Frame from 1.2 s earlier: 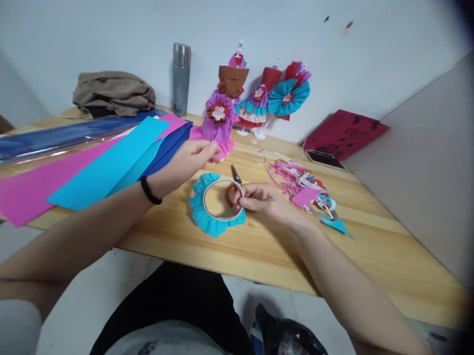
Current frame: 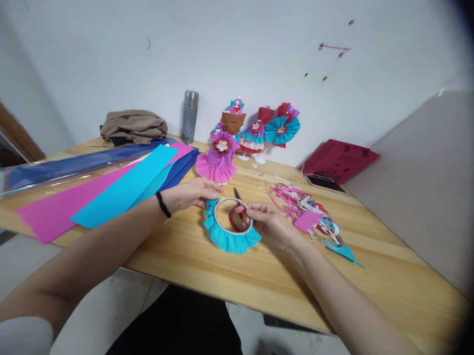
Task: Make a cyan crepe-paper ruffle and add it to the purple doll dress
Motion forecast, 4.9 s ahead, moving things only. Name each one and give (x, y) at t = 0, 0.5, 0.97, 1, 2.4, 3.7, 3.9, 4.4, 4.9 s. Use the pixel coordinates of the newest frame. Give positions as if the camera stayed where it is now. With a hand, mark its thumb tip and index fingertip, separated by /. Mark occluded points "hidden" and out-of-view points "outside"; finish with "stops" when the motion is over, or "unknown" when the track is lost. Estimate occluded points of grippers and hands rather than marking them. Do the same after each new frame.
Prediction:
cyan crepe-paper ruffle: (227, 240) (227, 236) (231, 229) (232, 228) (238, 248) (234, 239) stops
thin white tape roll: (233, 216) (234, 213) (239, 208) (240, 207) (233, 223) (231, 210) stops
left hand: (223, 198)/(223, 192) (227, 191)/(220, 197) (225, 194)/(218, 195) (225, 193)/(217, 194) (242, 229)/(227, 236) (237, 225)/(226, 229) (237, 225)/(226, 228) (237, 224)/(224, 227) (233, 225)/(228, 229)
right hand: (243, 210)/(237, 211) (242, 208)/(237, 209) (247, 204)/(244, 206) (248, 204)/(245, 204) (239, 214)/(237, 202) (239, 223)/(246, 221) stops

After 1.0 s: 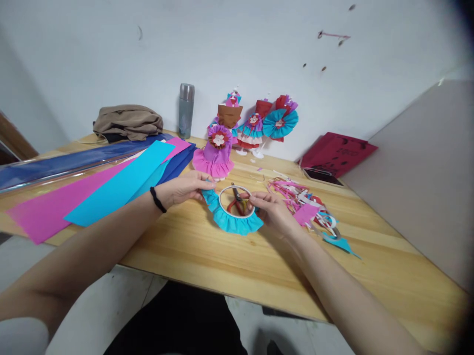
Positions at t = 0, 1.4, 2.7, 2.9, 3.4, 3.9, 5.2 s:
cyan crepe-paper ruffle: (229, 223) (235, 243) (232, 234) (231, 233) (230, 232) stops
thin white tape roll: (237, 202) (230, 218) (228, 205) stops
left hand: (221, 188)/(214, 189) (239, 224)/(224, 231) (234, 220)/(223, 224) (234, 220)/(222, 223) (234, 219)/(221, 222) (230, 220)/(225, 224) (229, 222)/(221, 225)
right hand: (245, 198)/(242, 199) (236, 209)/(234, 197) (236, 218)/(243, 216) (236, 220)/(243, 218) (238, 216)/(243, 219) (237, 218)/(241, 218) (234, 224)/(244, 219)

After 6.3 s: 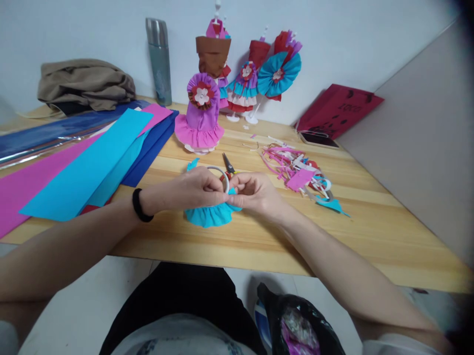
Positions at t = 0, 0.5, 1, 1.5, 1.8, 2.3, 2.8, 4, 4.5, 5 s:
cyan crepe-paper ruffle: (212, 215) (212, 213) (215, 213) (215, 208) stops
left hand: (227, 198)/(202, 197) (230, 195)/(207, 202) (228, 192)/(211, 199) (226, 187)/(213, 195) (228, 184)/(216, 192) stops
right hand: (221, 207)/(228, 196) (222, 199)/(230, 192) (221, 193)/(232, 190) (224, 188)/(232, 193) (232, 185)/(231, 191) (230, 187)/(230, 192) (233, 182)/(234, 184) (232, 182)/(236, 186) (233, 184)/(237, 190) (231, 184)/(236, 192)

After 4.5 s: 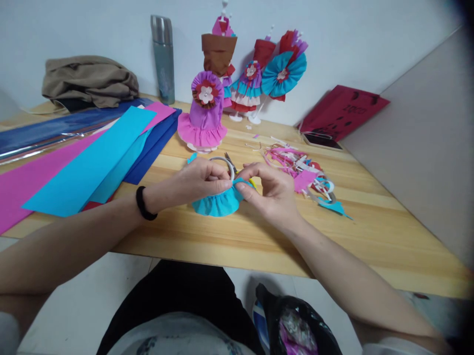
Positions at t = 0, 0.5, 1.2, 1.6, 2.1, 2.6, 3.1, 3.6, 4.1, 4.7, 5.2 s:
cyan crepe-paper ruffle: (218, 204) (218, 204) (220, 210) (223, 213) (220, 206) (220, 206) (219, 208) (217, 205) (220, 208) (223, 184) (222, 184)
thin white tape roll: (219, 175) (219, 173) (222, 177) (226, 181) (223, 177) (223, 176) (224, 178) (222, 178) (224, 180) (229, 158) (226, 154)
left hand: (233, 185)/(216, 192) (233, 184)/(216, 193) (233, 194)/(215, 202) (236, 198)/(220, 206) (238, 188)/(214, 196) (236, 190)/(215, 200) (237, 192)/(213, 197) (236, 187)/(213, 195) (237, 192)/(212, 198) (220, 150)/(223, 151) (201, 125)/(211, 133)
right hand: (236, 183)/(240, 189) (234, 183)/(239, 192) (226, 194)/(238, 194) (240, 192)/(240, 196) (236, 186)/(239, 194) (238, 185)/(240, 195) (240, 187)/(242, 195) (237, 187)/(236, 194) (230, 189)/(239, 193) (247, 170)/(232, 170) (251, 156)/(242, 165)

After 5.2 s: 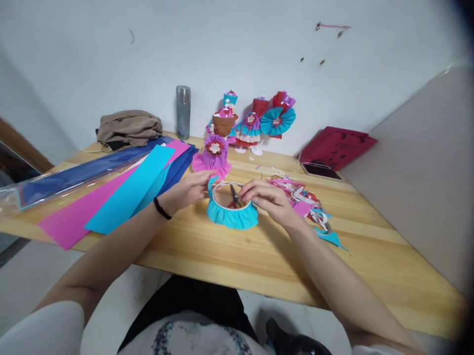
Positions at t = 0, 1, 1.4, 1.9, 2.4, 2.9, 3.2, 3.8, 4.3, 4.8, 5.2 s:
cyan crepe-paper ruffle: (228, 217) (236, 199) (226, 191) (224, 189) (220, 180) (219, 182) (240, 192) stops
thin white tape roll: (231, 195) (241, 184) (240, 177) (241, 175) (240, 169) (242, 171) (250, 176) stops
left hand: (213, 175)/(220, 176) (213, 189)/(210, 189) (207, 185)/(203, 186) (204, 184)/(203, 183) (197, 175)/(202, 174) (196, 163)/(191, 173) (211, 169)/(207, 168) (215, 166)/(214, 168) (217, 169)/(210, 169) (214, 165)/(214, 168) (211, 168)/(210, 170)
right hand: (249, 198)/(243, 204) (259, 183)/(254, 187) (254, 177)/(251, 188) (244, 185)/(249, 185) (240, 176)/(244, 178) (242, 181)/(246, 184) (254, 185)/(257, 187) (255, 183)/(258, 187) (252, 184)/(255, 187) stops

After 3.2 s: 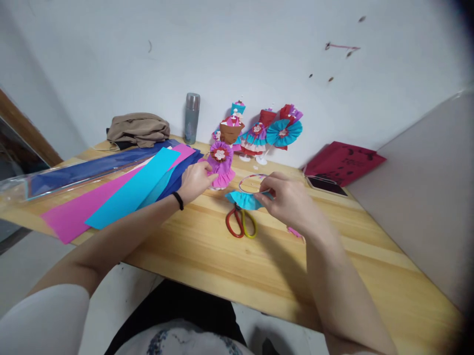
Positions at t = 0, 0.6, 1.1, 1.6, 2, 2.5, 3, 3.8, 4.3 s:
cyan crepe-paper ruffle: (242, 200) (242, 199) (240, 199) (240, 199) (240, 197) (235, 191) (228, 181) (240, 201) (238, 213)
thin white tape roll: (253, 184) (253, 183) (251, 184) (251, 184) (251, 184) (246, 175) (244, 163) (244, 179) (247, 191)
left hand: (214, 175)/(211, 173) (219, 172)/(218, 174) (220, 175)/(213, 174) (218, 171)/(217, 174) (215, 174)/(214, 175) (214, 168)/(214, 167) (214, 162)/(214, 171) (219, 182)/(222, 190) (227, 214)/(221, 219)
right hand: (258, 194)/(260, 197) (258, 193)/(261, 196) (256, 193)/(258, 196) (256, 193)/(258, 196) (255, 192)/(257, 195) (248, 184)/(252, 187) (240, 175)/(239, 181) (256, 193)/(258, 195) (257, 206)/(259, 207)

